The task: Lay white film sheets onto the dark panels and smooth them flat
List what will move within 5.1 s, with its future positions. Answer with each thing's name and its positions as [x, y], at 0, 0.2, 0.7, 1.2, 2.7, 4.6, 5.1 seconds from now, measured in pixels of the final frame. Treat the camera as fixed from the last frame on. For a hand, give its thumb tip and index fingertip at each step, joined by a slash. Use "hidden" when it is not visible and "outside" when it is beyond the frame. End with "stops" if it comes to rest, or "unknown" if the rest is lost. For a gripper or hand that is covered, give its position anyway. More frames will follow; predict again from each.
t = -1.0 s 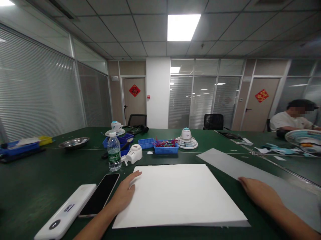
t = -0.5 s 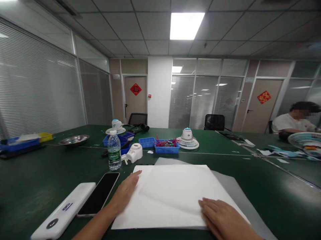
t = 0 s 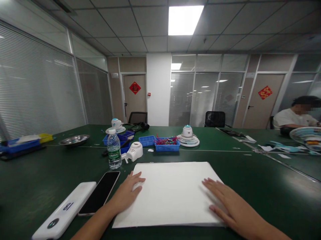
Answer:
opaque white sheet: [175, 192] [175, 192] [175, 192] [179, 190] [178, 182] hidden hidden
translucent film sheet: [176, 193] [177, 191] [177, 191] [179, 190] [179, 182] hidden [212, 143]
left hand: [141, 187]/[145, 180] [142, 187]/[146, 180] [142, 189]/[145, 180] [143, 188]/[147, 180] [144, 181]/[146, 174] [138, 182]/[135, 165] [136, 178]/[133, 169]
right hand: [213, 208]/[205, 184] [225, 184]/[224, 175] [236, 191]/[221, 170] [228, 181]/[221, 174] [234, 183]/[234, 180] unknown

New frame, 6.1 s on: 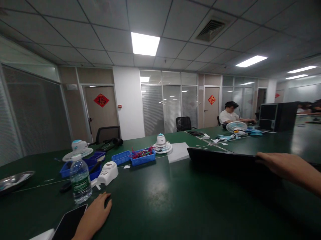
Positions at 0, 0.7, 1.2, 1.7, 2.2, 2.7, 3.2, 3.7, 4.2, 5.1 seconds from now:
dark glossy panel: [231, 161] [206, 215] [167, 200] [156, 199] stops
opaque white sheet: [218, 171] [227, 165] stops
translucent film sheet: [179, 152] [179, 152] [179, 152] [179, 152] [179, 147] [183, 178] [155, 192] [158, 196] stops
left hand: [111, 200]/[110, 194] [128, 190]/[130, 189] [135, 217]/[135, 197] [114, 204]/[119, 194] [119, 203]/[119, 195] [116, 206]/[117, 197] [112, 198]/[113, 192] [120, 208]/[120, 198] [116, 204]/[118, 196] [122, 204]/[123, 194]
right hand: [262, 166]/[258, 159] [275, 239]/[250, 225] [188, 189]/[188, 184] [177, 155]/[178, 150] [179, 156]/[179, 158] [186, 192]/[184, 194] [199, 202]/[191, 199] [196, 181]/[191, 179] [193, 186]/[188, 175] [195, 186]/[191, 173]

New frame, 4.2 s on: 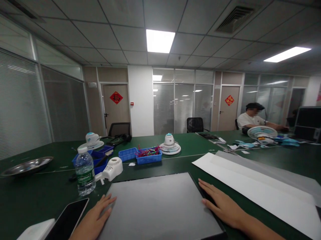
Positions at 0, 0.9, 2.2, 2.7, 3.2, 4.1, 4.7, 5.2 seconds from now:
opaque white sheet: [251, 184] [251, 184] [251, 184] [251, 184] [259, 187] hidden [161, 211] [161, 211]
translucent film sheet: [266, 173] [266, 173] [242, 186] [172, 204] [163, 207] [163, 207] hidden hidden
translucent film sheet: hidden hidden hidden hidden hidden [254, 185] [260, 186] [182, 203]
left hand: [111, 208]/[116, 198] [117, 209]/[121, 197] [119, 214]/[122, 202] [119, 210]/[122, 197] [119, 215]/[125, 201] [118, 210]/[120, 199] [117, 213]/[121, 203] [112, 212]/[116, 198]
right hand: [204, 203]/[198, 186] [206, 203]/[201, 184] [213, 190]/[212, 191] [202, 212]/[195, 204] [226, 182]/[225, 176] unknown

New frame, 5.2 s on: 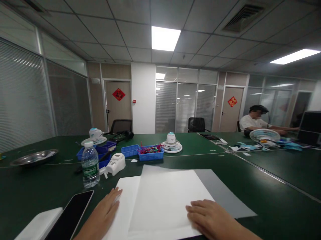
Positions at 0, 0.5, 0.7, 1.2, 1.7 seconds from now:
opaque white sheet: [163, 203] [163, 203] [163, 203] [163, 203] [166, 197]
translucent film sheet: [186, 199] [168, 206] [163, 207] [163, 207] [166, 196]
right hand: [196, 228]/[186, 219] [215, 183]/[215, 183] [211, 188]/[212, 191] [206, 192]/[204, 189] [214, 184]/[208, 172]

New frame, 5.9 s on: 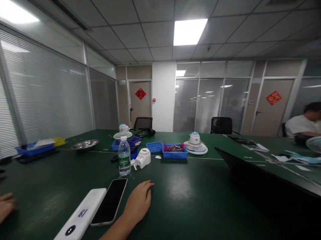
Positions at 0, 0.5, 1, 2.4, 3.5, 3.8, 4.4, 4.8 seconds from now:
opaque white sheet: hidden hidden outside outside outside outside [252, 213] [216, 208]
translucent film sheet: hidden hidden outside [214, 216] [200, 210] stops
left hand: [150, 190]/[155, 185] [152, 184]/[154, 181] [154, 185]/[157, 184] [160, 200]/[155, 184] [158, 194]/[157, 186] [158, 194]/[157, 186] [157, 196]/[157, 187] [159, 194]/[157, 187]

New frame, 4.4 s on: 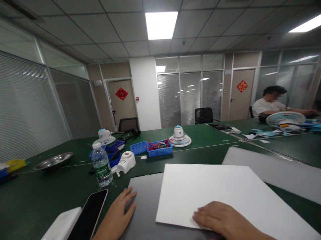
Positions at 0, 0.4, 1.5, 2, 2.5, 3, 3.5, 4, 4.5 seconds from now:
opaque white sheet: [221, 199] [196, 199] [181, 203] stops
translucent film sheet: hidden hidden [260, 167] [260, 167] [260, 167] [260, 167] [291, 176] [273, 184] [197, 196]
translucent film sheet: [276, 170] [276, 170] [292, 182] [215, 202] [183, 201] [184, 202] [184, 202] [184, 202] hidden
right hand: [210, 236]/[195, 216] [217, 192]/[213, 191] [240, 166]/[240, 169] [213, 203]/[204, 191] [216, 202]/[205, 187] [220, 204]/[211, 197] [247, 171]/[247, 164] [231, 172]/[232, 175] outside/[199, 209]

